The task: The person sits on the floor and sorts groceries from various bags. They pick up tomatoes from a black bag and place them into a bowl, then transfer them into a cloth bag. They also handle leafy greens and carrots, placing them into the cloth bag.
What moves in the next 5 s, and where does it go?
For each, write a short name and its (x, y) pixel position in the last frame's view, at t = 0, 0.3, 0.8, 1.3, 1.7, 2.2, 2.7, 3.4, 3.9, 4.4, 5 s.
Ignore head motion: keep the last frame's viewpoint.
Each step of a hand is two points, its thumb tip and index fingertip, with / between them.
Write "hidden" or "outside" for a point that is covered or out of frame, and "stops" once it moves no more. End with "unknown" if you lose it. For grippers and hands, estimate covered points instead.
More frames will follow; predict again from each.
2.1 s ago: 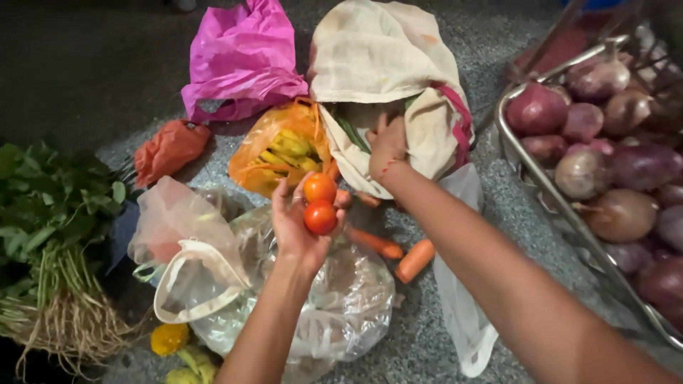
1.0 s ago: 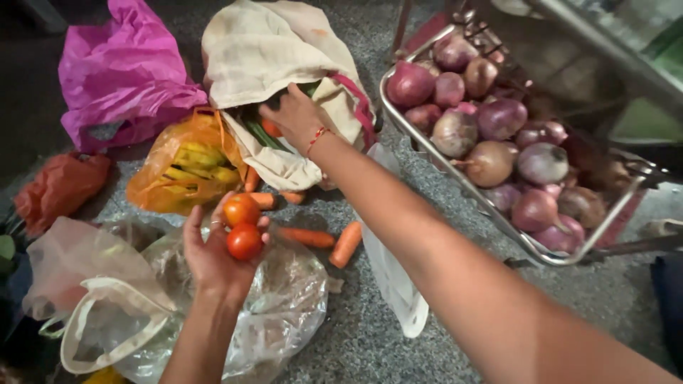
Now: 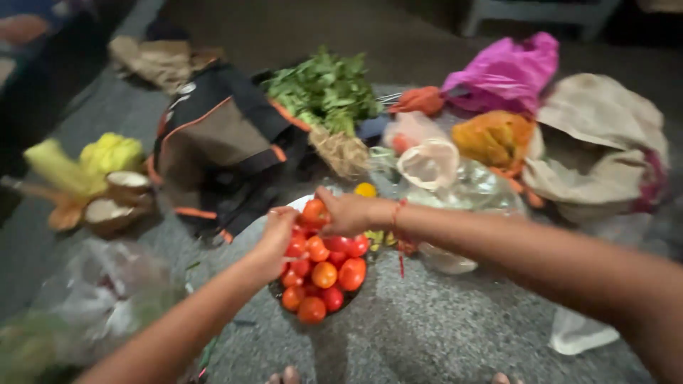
cream cloth bag: (598, 144) (598, 144) (598, 144) (598, 144) (598, 144) (598, 144) (595, 142) (603, 133) (596, 136) (594, 134) (577, 140)
orange-red tomato: (353, 218) (300, 246) (294, 242) (308, 237) (321, 233) stops
red tomato: (315, 212) (317, 234) (319, 249) hidden hidden hidden hidden hidden hidden hidden hidden
red tomato: (415, 184) (382, 204) (333, 233) (338, 229) (338, 229) hidden hidden hidden hidden hidden hidden
small red tomato: hidden hidden hidden hidden hidden hidden hidden (568, 149) (549, 168) (537, 164) (522, 158)
left hand: (295, 212)/(296, 212) (301, 228)/(305, 236) (305, 239)/(287, 231) (344, 226)/(322, 202) (479, 193)/(478, 165) (511, 204)/(520, 181) (561, 198)/(576, 178) (551, 150)/(540, 151) (556, 171)/(557, 156) (558, 168)/(554, 163) (534, 156)/(533, 152)
right hand: (322, 236)/(321, 199) (328, 250)/(319, 218) (338, 243)/(325, 225) (363, 209)/(353, 197) (500, 150)/(500, 153) (560, 177)/(559, 178) (591, 182)/(607, 173) (559, 151)/(566, 147) (580, 160)/(583, 155) (565, 138)/(575, 128) (554, 157)/(567, 143)

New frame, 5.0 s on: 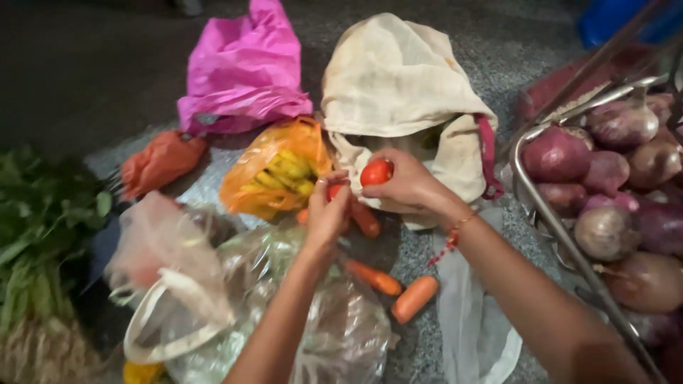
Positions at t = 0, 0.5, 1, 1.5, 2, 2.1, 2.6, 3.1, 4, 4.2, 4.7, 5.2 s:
cream cloth bag: (406, 112) (406, 112) (406, 112) (406, 112) (406, 112) (406, 112) (406, 112) (411, 109) (413, 122) (422, 122) (409, 111) (409, 111)
small red tomato: (336, 193) (156, 375) outside outside outside hidden hidden hidden hidden hidden hidden hidden
red tomato: (376, 174) (225, 314) outside outside outside outside hidden hidden hidden hidden hidden outside
small bunch of green herbs: hidden hidden hidden hidden hidden hidden hidden hidden (358, 92) (374, 91) (316, 126) (42, 183)
left hand: (347, 187)/(346, 176) (190, 381)/(157, 350) outside outside outside outside outside/(211, 349) (366, 225)/(372, 198) (352, 106)/(359, 79) (376, 110)/(356, 66) (312, 179)/(306, 164) outside
right hand: (368, 186)/(376, 155) outside/(174, 354) outside outside outside outside (255, 271)/(256, 264) (425, 100)/(415, 108) (416, 126)/(417, 100) (407, 113)/(401, 119) (307, 147)/(320, 135) outside

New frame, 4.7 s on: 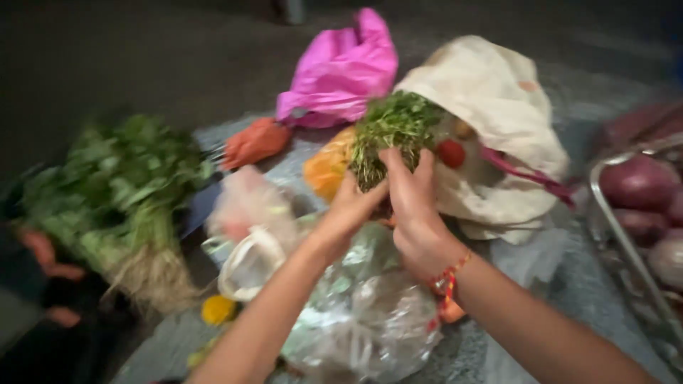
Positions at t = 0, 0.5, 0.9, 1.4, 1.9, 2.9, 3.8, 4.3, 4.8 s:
cream cloth bag: (491, 133) (491, 133) (491, 133) (491, 133) (481, 141) (466, 153) (457, 156) (464, 156) (464, 156)
small bunch of green herbs: (391, 137) (139, 163) (109, 199) (101, 216) stops
orange-red tomato: hidden hidden hidden hidden hidden hidden (459, 148) (466, 149) (460, 172)
red tomato: (451, 153) (451, 153) (451, 153) (451, 153) (451, 153) (451, 153) (451, 153) (451, 153) (445, 178)
left hand: (388, 179)/(381, 167) (107, 227)/(129, 210) (125, 251)/(100, 240) (296, 253)/(278, 215) (455, 209)/(466, 174) (439, 124)/(445, 106) (439, 155)/(464, 119) (450, 151)/(454, 127) (445, 199)/(431, 178)
right hand: (391, 150)/(400, 144) (139, 245)/(161, 187) (164, 251)/(155, 244) (310, 217)/(316, 209) (477, 146)/(474, 110) (454, 127)/(470, 121) (452, 155)/(474, 142) (458, 151)/(475, 138) (456, 173)/(473, 160)

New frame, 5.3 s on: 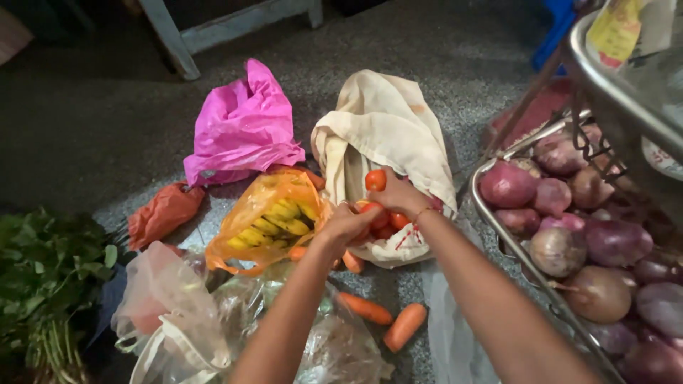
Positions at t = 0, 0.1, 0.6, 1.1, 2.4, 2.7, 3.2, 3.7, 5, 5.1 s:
orange-red tomato: (376, 180) (374, 184) (323, 173) (89, 370) outside outside outside stops
red tomato: (374, 215) (371, 218) (300, 229) outside hidden hidden hidden hidden outside outside
red tomato: (399, 219) (398, 220) (349, 239) outside outside outside outside outside outside outside
orange-red tomato: (360, 234) (353, 235) (311, 245) outside outside outside outside outside stops
left hand: (381, 209)/(374, 219) (380, 211)/(362, 212) (309, 212)/(304, 201) outside outside outside outside outside outside outside
right hand: (367, 193)/(381, 171) (370, 197)/(384, 175) (310, 188)/(327, 168) outside/(108, 347) outside outside outside outside outside outside

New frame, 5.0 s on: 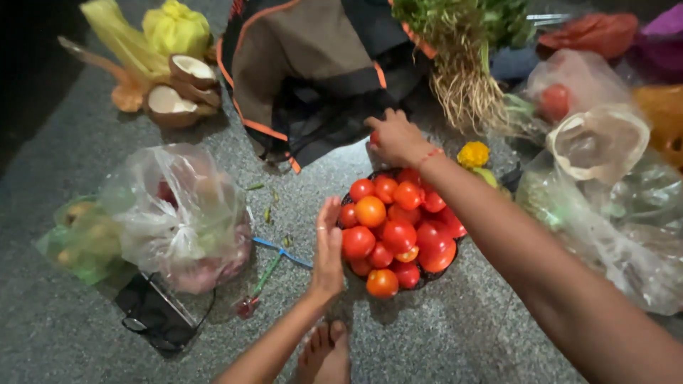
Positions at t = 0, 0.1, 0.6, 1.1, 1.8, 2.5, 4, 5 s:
red tomato: (376, 138) (372, 144) (410, 215) (485, 257) (524, 260) hidden hidden hidden
left hand: (337, 228)/(330, 200) (334, 226)/(332, 200) (352, 211)/(351, 187) (406, 228)/(402, 200) (413, 238)/(411, 205) (680, 231)/outside outside outside
right hand: (370, 147)/(365, 121) (369, 148)/(366, 129) (402, 235)/(384, 197) (436, 235)/(424, 203) (442, 220)/(425, 203) outside outside outside

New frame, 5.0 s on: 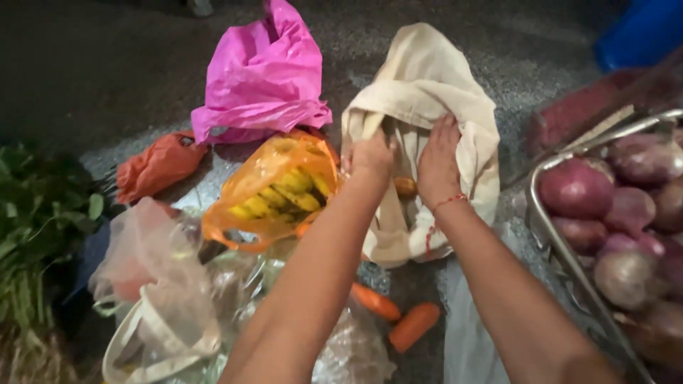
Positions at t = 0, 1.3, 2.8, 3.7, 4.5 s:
cream cloth bag: (422, 139) (394, 175) (413, 185) stops
left hand: (390, 154)/(398, 139) (349, 216)/(353, 206) (373, 149)/(361, 133) (364, 108)/(351, 93) (361, 103)/(344, 106)
right hand: (431, 147)/(445, 115) (440, 158)/(438, 118) (386, 81)/(393, 96) (379, 62)/(375, 86) (364, 103)/(364, 110)

